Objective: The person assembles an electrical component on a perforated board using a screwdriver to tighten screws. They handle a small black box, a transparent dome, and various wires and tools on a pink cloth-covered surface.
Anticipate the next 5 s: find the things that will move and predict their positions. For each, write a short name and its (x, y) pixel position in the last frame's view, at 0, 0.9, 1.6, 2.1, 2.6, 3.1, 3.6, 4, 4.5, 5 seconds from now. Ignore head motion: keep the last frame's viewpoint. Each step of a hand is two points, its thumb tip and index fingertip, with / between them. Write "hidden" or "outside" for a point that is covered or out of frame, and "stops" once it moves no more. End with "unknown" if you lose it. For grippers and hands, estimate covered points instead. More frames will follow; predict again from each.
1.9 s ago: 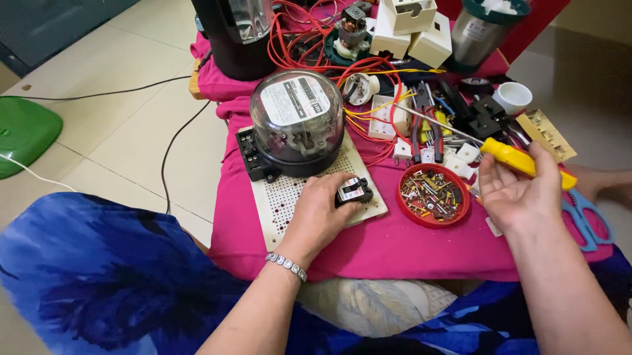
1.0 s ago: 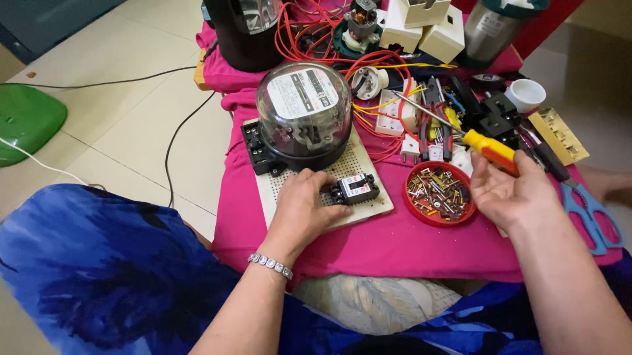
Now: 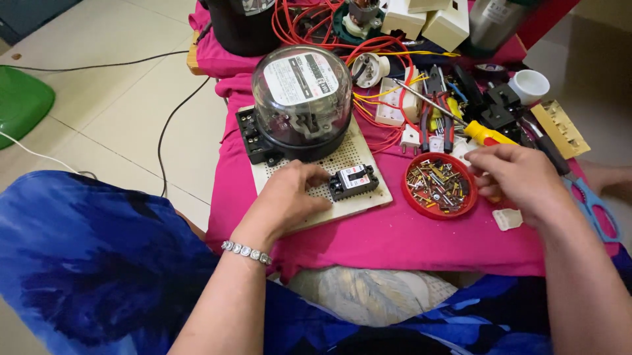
small metal screw: hidden hidden hidden hidden hidden (434, 159) (364, 164) (367, 164) (370, 167) (371, 170)
left hand: (325, 207)/(326, 179) (324, 203)/(325, 185) (325, 201)/(326, 185) (325, 201)/(326, 183) (325, 200)/(326, 184) (319, 182)/(327, 171) (349, 168)/(363, 159) (329, 178)/(329, 166) (331, 189)/(335, 179) (331, 187)/(334, 182)
right hand: (475, 156)/(470, 164) (456, 193)/(463, 192) (454, 188)/(464, 194) (453, 190)/(465, 194) (458, 185)/(468, 191) (441, 158)/(440, 160) (374, 166)/(378, 164) (375, 165)/(371, 157) (377, 173)/(372, 165) (379, 174)/(374, 167)

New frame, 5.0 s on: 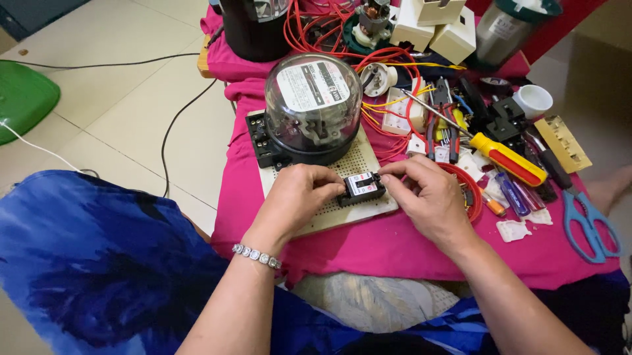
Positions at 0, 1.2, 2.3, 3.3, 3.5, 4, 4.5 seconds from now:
yellow and red screwdriver: (485, 144) (485, 144) (487, 142) (434, 94) (421, 95) (411, 96) (374, 103)
left hand: (338, 191)/(341, 187) (334, 194)/(330, 197) stops
right hand: (386, 180)/(381, 173) (406, 172)/(402, 165) (509, 140)/(486, 144) (409, 112)/(428, 77) (395, 118)/(416, 85) (388, 118)/(411, 82) (353, 135)/(363, 84)

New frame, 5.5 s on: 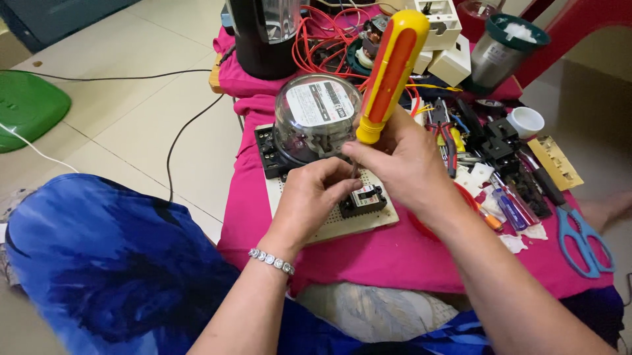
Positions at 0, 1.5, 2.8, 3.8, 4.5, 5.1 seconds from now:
left hand: (356, 186)/(353, 179) (352, 190)/(360, 180) (352, 191)/(361, 181) (350, 189)/(359, 171) (362, 181)/(366, 164) (357, 181)/(362, 165)
right hand: (352, 153)/(356, 115) (355, 129)/(376, 75) (377, 118)/(363, 37) (350, 128)/(364, 73) (357, 144)/(355, 106) (355, 153)/(349, 117)

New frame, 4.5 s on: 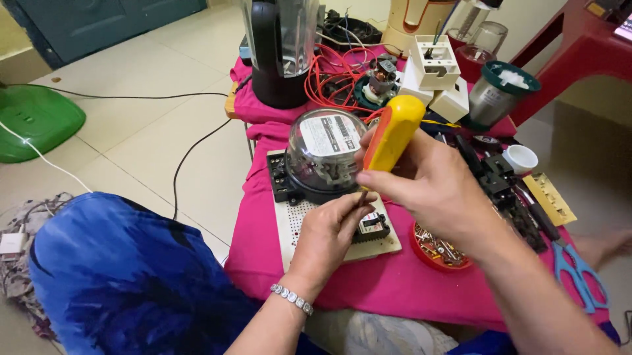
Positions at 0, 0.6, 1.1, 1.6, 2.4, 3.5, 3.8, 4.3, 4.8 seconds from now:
yellow and red screwdriver: (377, 166) (374, 166) (375, 166) (429, 143) (468, 163) (434, 164) (433, 161) stops
left hand: (367, 214)/(371, 198) (363, 214)/(368, 199) (364, 224)/(359, 196) (353, 251)/(343, 221) (363, 251)/(355, 215) (400, 218)/(402, 208) stops
right hand: (366, 182)/(364, 147) (364, 190)/(358, 156) (358, 177)/(370, 152) (404, 153)/(418, 125) (443, 165)/(460, 143) (430, 151)/(430, 73) (418, 132)/(419, 120) (408, 133)/(411, 105) (420, 115)/(427, 122)

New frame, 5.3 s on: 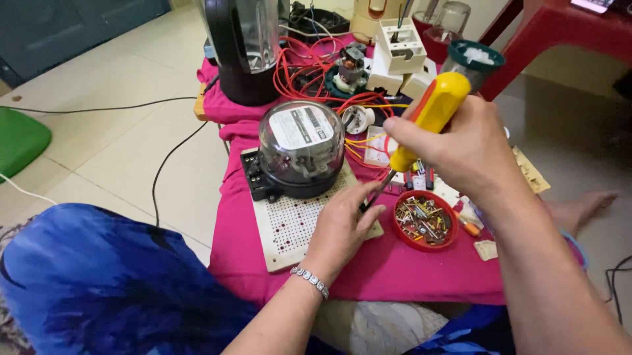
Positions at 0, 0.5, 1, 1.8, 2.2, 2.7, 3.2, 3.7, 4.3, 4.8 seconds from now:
yellow and red screwdriver: (409, 148) (418, 125) (512, 137) (470, 158) (458, 166) stops
perforated board with domed electric meter: (309, 199) (309, 199) (309, 199) (309, 199) (309, 199) (309, 199) (315, 197) (315, 197) (317, 203) (329, 191)
small black circuit breaker: (363, 207) (363, 207) (363, 207) (363, 207) (363, 207) (363, 207) (363, 207) (363, 207) (352, 214) (375, 194)
left hand: (380, 211)/(377, 184) (373, 225)/(368, 196) (372, 228)/(367, 199) (373, 228)/(368, 201) (373, 227)/(368, 198) (371, 231)/(363, 202) (248, 175)/(243, 174) (247, 147)/(250, 149) (246, 142)/(247, 145) (251, 144)/(247, 151)
right hand: (394, 128)/(411, 128) (405, 81)/(415, 79) (567, 143)/(544, 135) (508, 166)/(463, 181) (502, 180)/(461, 177) (436, 191)/(434, 199) (377, 230)/(385, 240) (371, 231)/(360, 245) (369, 235)/(360, 236) (371, 215)/(381, 200)

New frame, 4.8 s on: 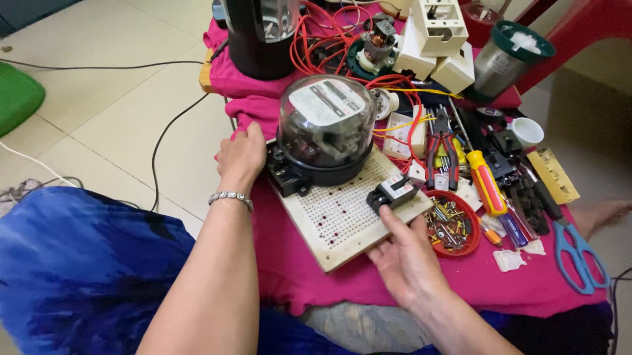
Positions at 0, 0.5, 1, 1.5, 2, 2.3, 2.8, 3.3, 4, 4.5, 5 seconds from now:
perforated board with domed electric meter: (338, 185) (343, 172) (347, 176) (333, 184) (312, 198) (316, 194) (324, 195) (331, 202) stops
small black circuit breaker: (392, 194) (398, 159) (402, 166) (399, 162) (371, 172) (374, 165) (381, 166) (384, 172) stops
left hand: (253, 126)/(248, 133) (227, 147)/(245, 171) (267, 145)/(253, 168) (250, 171)/(244, 188) (236, 206)/(238, 216) (253, 204)/(244, 221) (268, 208)/(274, 222) (288, 225)/(287, 252) (399, 272)/(400, 229) (400, 264)/(401, 220) (402, 259)/(404, 221)
right hand: (385, 216)/(394, 199) (394, 176)/(391, 178) (382, 209)/(395, 185) (396, 206)/(395, 178) (374, 212)/(364, 205) (377, 196)/(368, 197) (380, 204)/(380, 199) (399, 208)/(397, 173) (432, 221)/(426, 201) (431, 222)/(421, 213) (540, 208)/(535, 204)

